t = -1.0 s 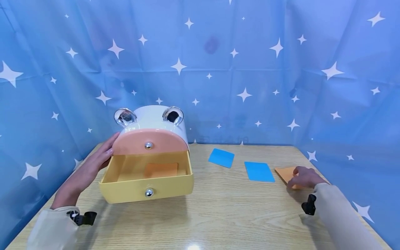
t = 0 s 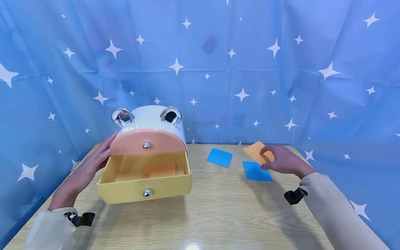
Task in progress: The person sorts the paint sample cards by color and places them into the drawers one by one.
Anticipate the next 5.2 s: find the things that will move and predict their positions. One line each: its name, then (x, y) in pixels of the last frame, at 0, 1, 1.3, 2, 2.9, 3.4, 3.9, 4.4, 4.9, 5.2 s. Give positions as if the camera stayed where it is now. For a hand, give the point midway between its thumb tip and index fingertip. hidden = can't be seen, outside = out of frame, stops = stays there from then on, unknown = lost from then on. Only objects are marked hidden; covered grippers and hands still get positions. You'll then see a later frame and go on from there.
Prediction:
orange paint sample card: (259, 153) (229, 148) (214, 152) (181, 173) (160, 172) (158, 169) (159, 165) stops
right hand: (265, 161) (238, 159) (225, 163) (196, 180) (175, 177) (174, 172) (173, 171) (155, 202) (150, 197) (149, 188)

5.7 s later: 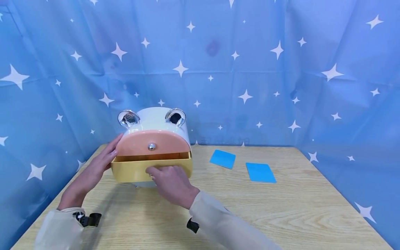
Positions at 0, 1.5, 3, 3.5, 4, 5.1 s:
gray-green drawer: (147, 185) (155, 180) (154, 200) stops
right hand: (154, 174) (161, 186) (161, 234) (216, 187) (220, 161) (221, 162)

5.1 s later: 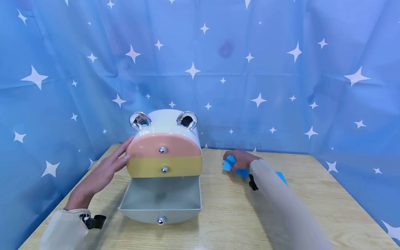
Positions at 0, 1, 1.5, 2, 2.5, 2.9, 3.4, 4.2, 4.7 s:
blue paint sample card: (234, 167) (208, 193) (183, 198) (172, 195) (168, 198) stops
blue paint sample card: (280, 178) (280, 178) (280, 178) (280, 178) (280, 178) (280, 178) (280, 178) (274, 183) (269, 181)
right hand: (231, 167) (202, 198) (179, 203) (170, 198) (173, 199) (203, 188) (268, 176) (271, 177) (268, 176)

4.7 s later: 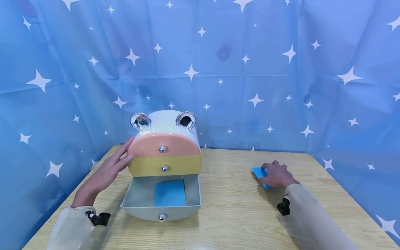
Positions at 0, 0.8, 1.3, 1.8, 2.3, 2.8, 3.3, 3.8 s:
blue paint sample card: (265, 177) (223, 173) (193, 190) (169, 192) (167, 191) stops
right hand: (265, 174) (224, 179) (197, 198) (175, 200) (176, 196) (166, 217) (169, 221) unknown

